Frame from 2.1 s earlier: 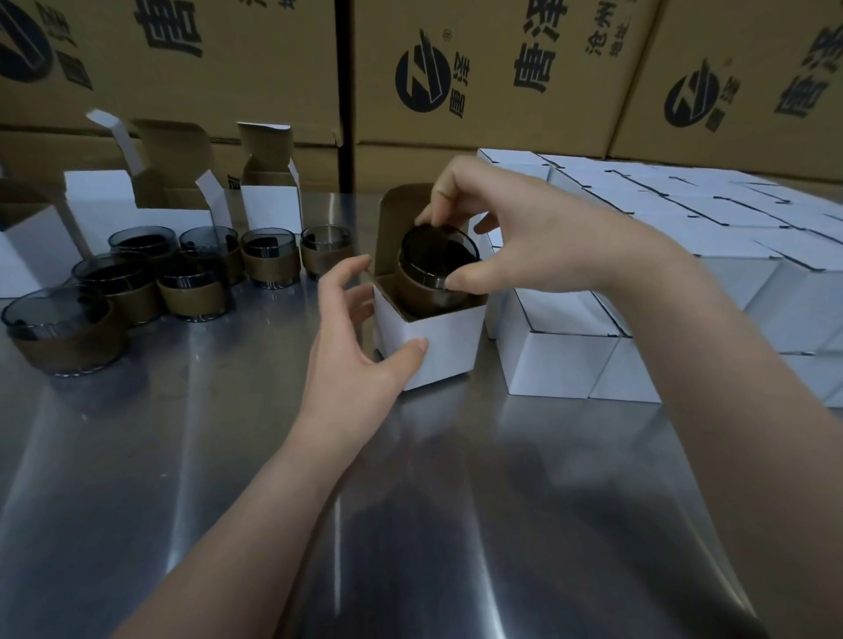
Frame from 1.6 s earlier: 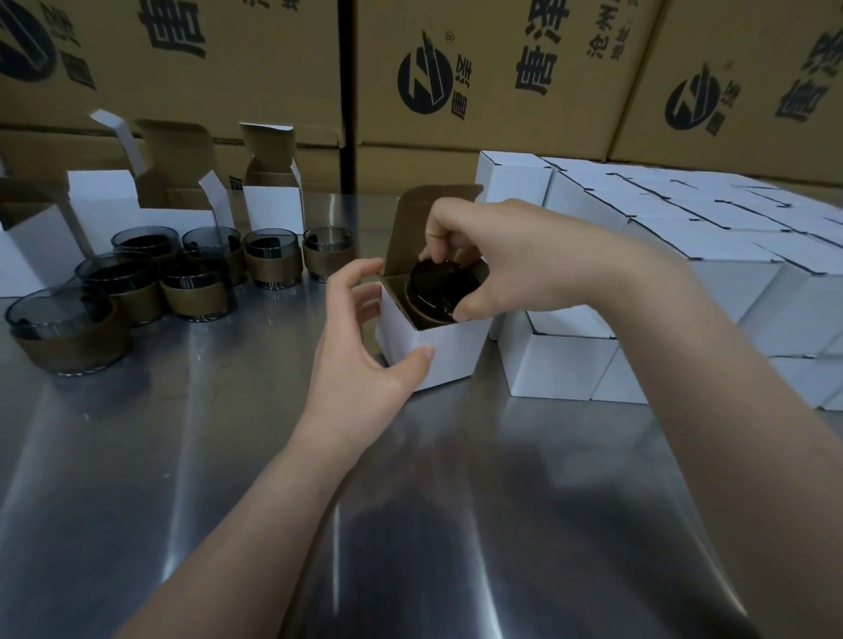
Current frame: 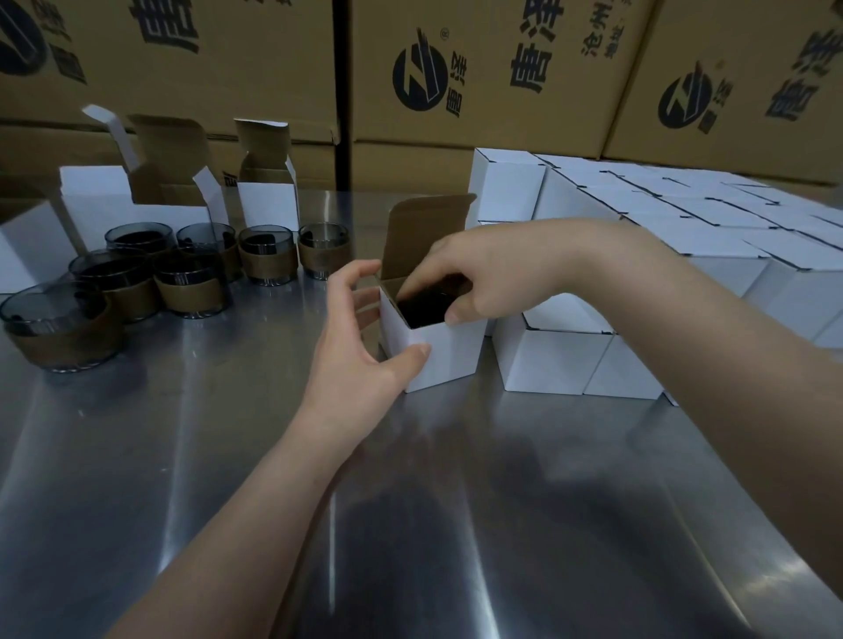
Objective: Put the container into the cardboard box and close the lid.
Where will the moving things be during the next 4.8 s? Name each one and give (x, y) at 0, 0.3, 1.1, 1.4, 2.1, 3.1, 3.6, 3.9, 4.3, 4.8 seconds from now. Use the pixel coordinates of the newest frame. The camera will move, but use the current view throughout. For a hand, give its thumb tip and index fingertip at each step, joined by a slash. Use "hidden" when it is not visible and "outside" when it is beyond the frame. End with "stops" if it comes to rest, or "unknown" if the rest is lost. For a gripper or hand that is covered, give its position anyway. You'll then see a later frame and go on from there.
left hand: (426, 349)/(381, 263) (418, 345)/(383, 260) (391, 295)/(407, 263) (394, 303)/(418, 279) (400, 307)/(409, 283) (414, 326)/(415, 298) (412, 309)/(418, 292) (408, 302)/(419, 293) (406, 302)/(419, 295) (408, 309)/(426, 297)
right hand: (440, 312)/(393, 305) (493, 234)/(444, 233) (433, 287)/(443, 183) (432, 294)/(437, 197) (457, 307)/(430, 284) (449, 323)/(436, 287) (455, 308)/(443, 276) (452, 307)/(440, 278) (451, 309)/(439, 282) (453, 311)/(438, 289)

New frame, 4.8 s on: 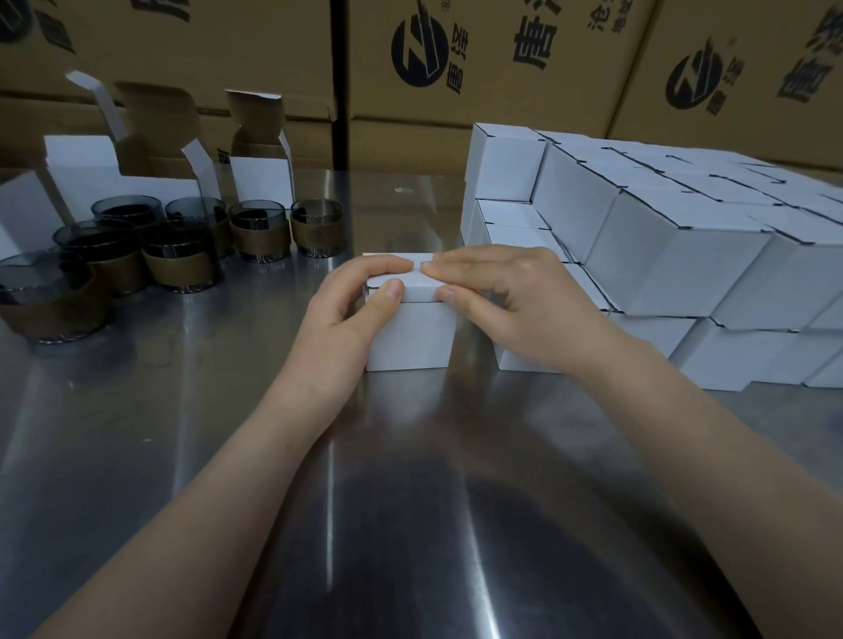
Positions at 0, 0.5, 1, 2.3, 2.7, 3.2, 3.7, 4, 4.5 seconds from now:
small white cardboard box: (410, 315) (410, 315) (409, 315) (411, 316) (410, 316) (400, 312) (403, 264) (506, 174) (508, 186)
left hand: (398, 283)/(417, 270) (403, 292)/(421, 275) (398, 296)/(419, 280) (396, 292)/(416, 277) (390, 293)/(415, 274) (381, 280)/(396, 246) (356, 269)/(372, 242) (420, 323)/(441, 329) (456, 358)/(477, 365)
right hand: (445, 286)/(431, 263) (450, 329)/(422, 269) (453, 301)/(420, 279) (444, 287)/(424, 285) (441, 288)/(422, 283) (364, 320)/(379, 249) (369, 262)/(401, 219) (480, 143)/(502, 106) (484, 159)/(512, 142)

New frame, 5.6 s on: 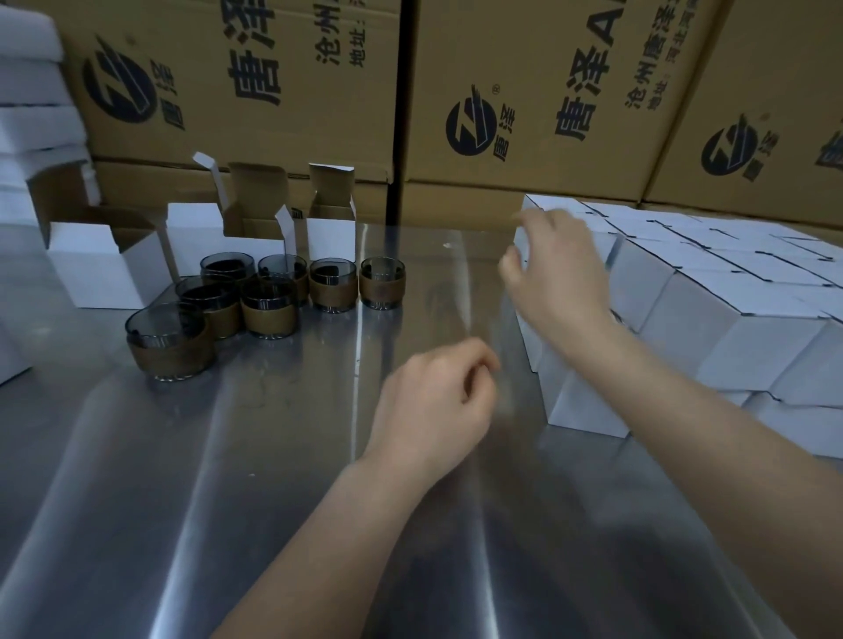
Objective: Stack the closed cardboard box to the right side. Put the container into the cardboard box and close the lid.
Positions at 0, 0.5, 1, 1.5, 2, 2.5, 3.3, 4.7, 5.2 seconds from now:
small white cardboard box: (111, 260) (111, 260) (111, 260) (112, 257) (110, 252) (130, 158) (448, 360) (420, 354) (420, 357)
left hand: (483, 364)/(497, 368) (210, 242)/(140, 187) (180, 267)/(144, 231) (147, 275)/(124, 237) (96, 278)/(106, 267) (102, 172)/(96, 167) (416, 380)/(418, 381) (267, 318)/(240, 269) (213, 331)/(145, 295)
right hand: (519, 245)/(521, 223) (404, 397)/(381, 393) (400, 399)/(378, 405) (397, 401)/(377, 409) (397, 402)/(375, 408) (400, 403)/(378, 409) (468, 311)/(466, 308) (422, 344)/(471, 285) (422, 351)/(467, 286)

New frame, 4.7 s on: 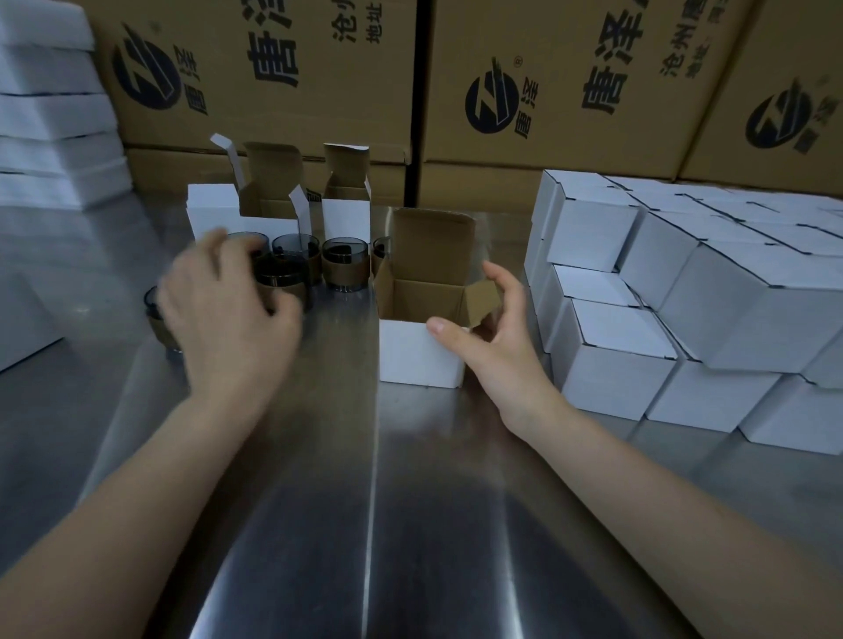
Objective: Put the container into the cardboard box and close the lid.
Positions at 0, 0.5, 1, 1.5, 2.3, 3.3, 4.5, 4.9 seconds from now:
smoked glass cup with brown sleeve: (163, 320) (188, 308) (264, 242) (476, 304) (515, 295) (472, 316) (466, 353) (479, 347)
small white cardboard box: (424, 329) (423, 331) (422, 343) (477, 393) (477, 393) (463, 375) stops
left hand: (274, 292)/(248, 244) (226, 306)/(163, 271) (323, 255)/(238, 177) (526, 344)/(439, 192) (515, 373)/(396, 234) (480, 386)/(427, 281) (480, 387)/(443, 280) (469, 351)/(467, 306)
right hand: (426, 319)/(479, 260) (425, 325)/(475, 261) (428, 336)/(473, 265) (566, 312)/(561, 249) (551, 271)/(528, 243) (433, 283)/(486, 258) (445, 314)/(458, 305) (512, 321)/(513, 293)

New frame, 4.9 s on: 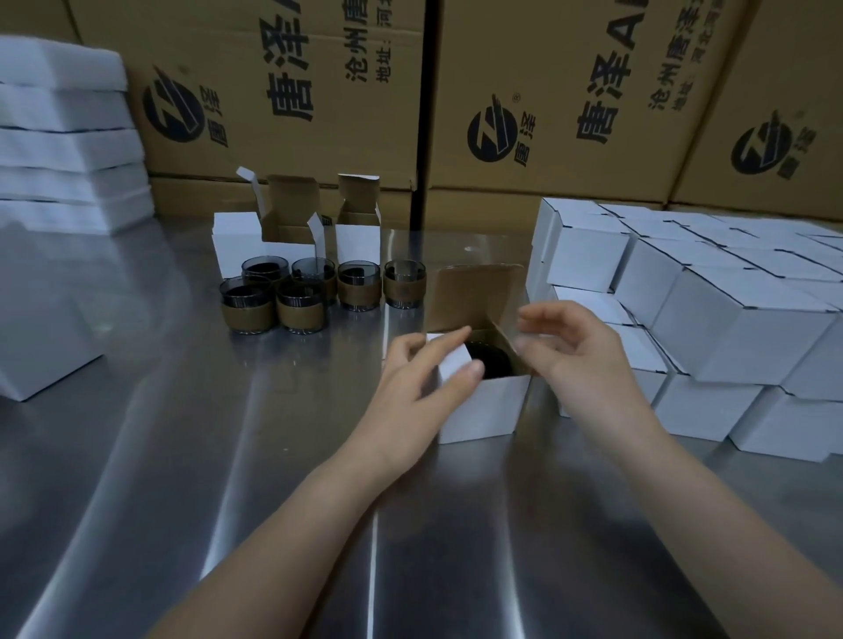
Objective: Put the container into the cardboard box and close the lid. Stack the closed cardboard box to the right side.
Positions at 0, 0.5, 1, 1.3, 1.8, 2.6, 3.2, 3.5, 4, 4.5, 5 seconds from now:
small white cardboard box: (477, 390) (472, 391) (474, 389) (474, 389) (475, 389) (478, 392) (478, 391) (477, 390) (472, 386) (466, 371) (604, 279)
left hand: (478, 366)/(475, 325) (450, 362)/(435, 294) (442, 357)/(461, 347) (462, 355)/(466, 351) (482, 375)/(468, 342) (477, 357)/(479, 342) (466, 365)/(477, 348) (471, 372)/(478, 352) (475, 370)/(447, 321) (480, 350)/(434, 312) (486, 397)/(491, 406)
right hand: (516, 339)/(517, 313) (497, 356)/(503, 300) (506, 358)/(489, 344) (504, 360)/(483, 349) (494, 372)/(473, 347) (495, 376)/(472, 346) (502, 355)/(474, 345) (498, 368)/(476, 351) (500, 361)/(481, 351) (450, 389)/(479, 327) (567, 260)/(616, 235)

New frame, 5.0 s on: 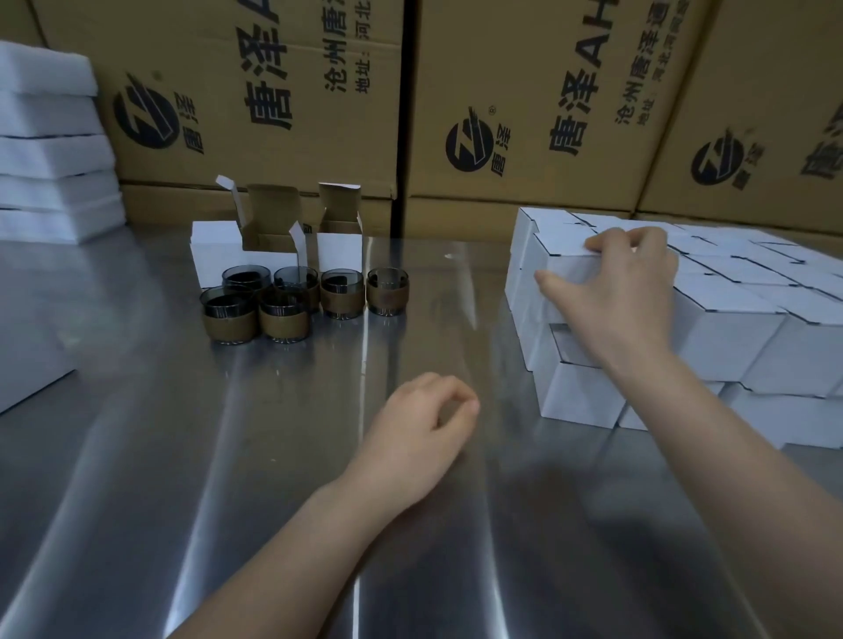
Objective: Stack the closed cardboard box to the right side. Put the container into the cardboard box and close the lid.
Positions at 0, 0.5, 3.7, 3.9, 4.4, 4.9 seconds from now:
small white cardboard box: (22, 352) (22, 352) (19, 337) (44, 305) (369, 333) (461, 330)
left hand: (472, 400)/(476, 409) (469, 387)/(466, 389) (54, 246)/(2, 245) (123, 230)/(89, 239) (431, 280)/(407, 281) (524, 339)/(502, 315)
right hand: (546, 268)/(590, 243) (552, 280)/(603, 254) (448, 435)/(428, 437) (448, 435)/(428, 436) (435, 412)/(491, 302) (466, 360)/(507, 305)

